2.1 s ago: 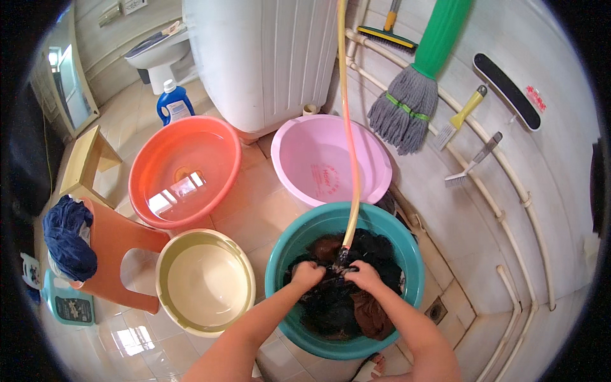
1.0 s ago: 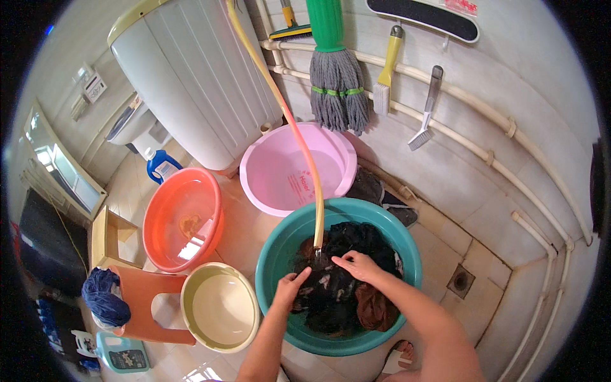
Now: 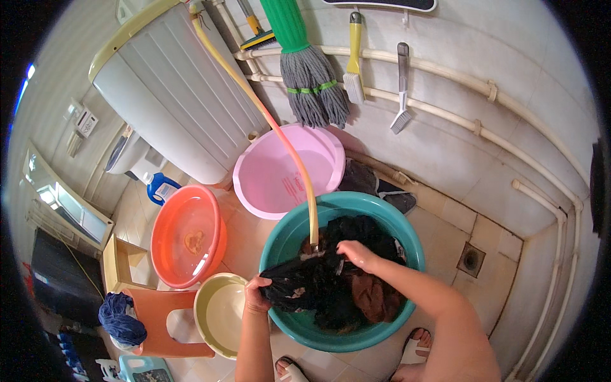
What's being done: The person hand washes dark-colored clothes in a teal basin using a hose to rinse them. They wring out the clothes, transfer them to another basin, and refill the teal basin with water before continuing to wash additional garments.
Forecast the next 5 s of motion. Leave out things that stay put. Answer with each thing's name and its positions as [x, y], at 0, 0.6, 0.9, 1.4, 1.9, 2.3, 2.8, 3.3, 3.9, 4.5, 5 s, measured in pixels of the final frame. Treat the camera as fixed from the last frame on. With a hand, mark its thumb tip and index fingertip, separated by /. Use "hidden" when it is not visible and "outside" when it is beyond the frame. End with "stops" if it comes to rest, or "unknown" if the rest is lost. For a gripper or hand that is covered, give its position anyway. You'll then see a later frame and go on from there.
black floral-patterned garment: [301, 282] [308, 287] [295, 288] [315, 278] [311, 275] [309, 274] [313, 275] [310, 271] [305, 267] [307, 271] [306, 274]
left hand: [268, 282]/[285, 268] [285, 273]/[291, 276] [267, 275]/[285, 266] [301, 262]/[320, 284] [298, 263]/[308, 258] [303, 264]/[318, 255] [309, 264]/[317, 263] [305, 262]/[313, 262] [282, 257]/[291, 252] [287, 256]/[301, 252] [297, 260]/[300, 258]
right hand: [336, 253]/[337, 255] [338, 278]/[341, 254] [327, 281]/[318, 258] [315, 261]/[313, 257] [322, 258]/[330, 250] [307, 261]/[313, 263] [327, 252]/[331, 252] [306, 228]/[309, 223] [312, 271]/[321, 263] [288, 279]/[296, 275] [308, 266]/[314, 268]

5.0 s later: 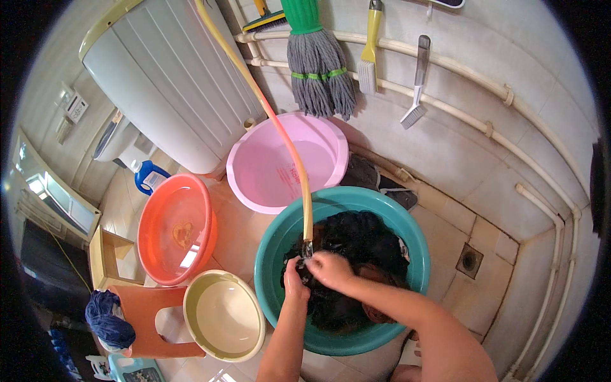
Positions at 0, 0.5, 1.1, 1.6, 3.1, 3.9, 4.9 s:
left hand: [296, 255]/[299, 253] [280, 267]/[283, 250] [274, 271]/[279, 252] [305, 261]/[304, 264] [303, 263]/[308, 263] [297, 262]/[301, 260] [327, 273]/[329, 265]
right hand: [308, 263]/[314, 265] [340, 306]/[332, 290] [331, 257]/[330, 255] [328, 272]/[319, 254] [322, 267]/[321, 258] [322, 267]/[321, 257] [310, 262]/[306, 250]

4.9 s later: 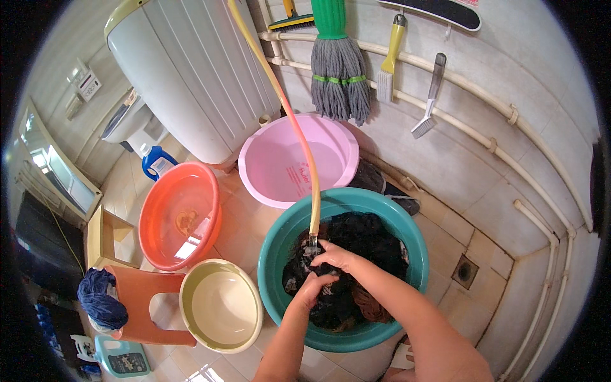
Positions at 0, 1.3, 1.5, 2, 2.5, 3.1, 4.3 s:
black floral-patterned garment: [313, 269] [292, 280] [294, 273] [307, 272] [326, 275] [316, 187] [313, 242]
left hand: [328, 272]/[330, 264] [278, 278]/[285, 254] [274, 269]/[280, 246] [291, 253]/[302, 248] [326, 263]/[323, 257] [311, 240]/[308, 224] [266, 244]/[266, 253]
right hand: [311, 260]/[308, 249] [310, 275]/[297, 273] [328, 267]/[316, 265] [294, 280]/[295, 264] [339, 241]/[348, 247] [319, 74]/[309, 97] [365, 142]/[377, 148]

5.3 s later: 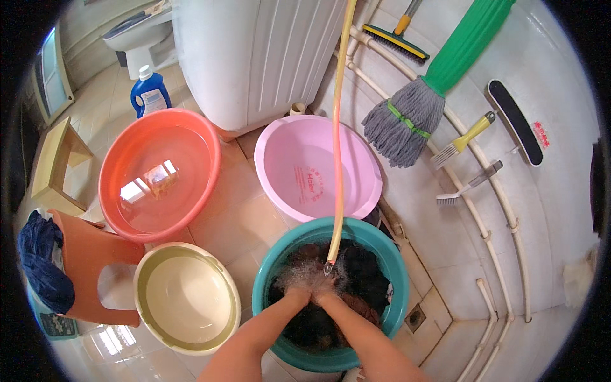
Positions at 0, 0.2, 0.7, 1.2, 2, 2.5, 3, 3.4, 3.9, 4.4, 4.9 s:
black floral-patterned garment: [311, 291] [321, 294] [357, 307] [326, 298] [310, 297] [325, 294] [326, 294] [310, 290] [318, 288] [314, 311] [299, 290]
yellow and pink rubber hose: [336, 129] [336, 129] [336, 129] [336, 129] [336, 129] [336, 129] [336, 129] [336, 129] [336, 129] [336, 129] [355, 125]
left hand: [315, 282]/[311, 273] [313, 296]/[311, 285] [355, 327]/[360, 313] [293, 289]/[310, 261] [310, 286]/[305, 282] [301, 298]/[301, 284] [301, 287]/[296, 261] [295, 294]/[296, 274] [301, 309]/[299, 276] [319, 328]/[332, 288] [295, 283]/[294, 273]
right hand: [311, 285]/[314, 273] [319, 300]/[322, 288] [340, 309]/[344, 282] [397, 306]/[399, 289] [312, 288]/[311, 276] [344, 290]/[340, 287] [362, 292]/[367, 280] [310, 293]/[314, 276] [333, 297]/[329, 286] [322, 318]/[315, 306] [326, 228]/[319, 230]

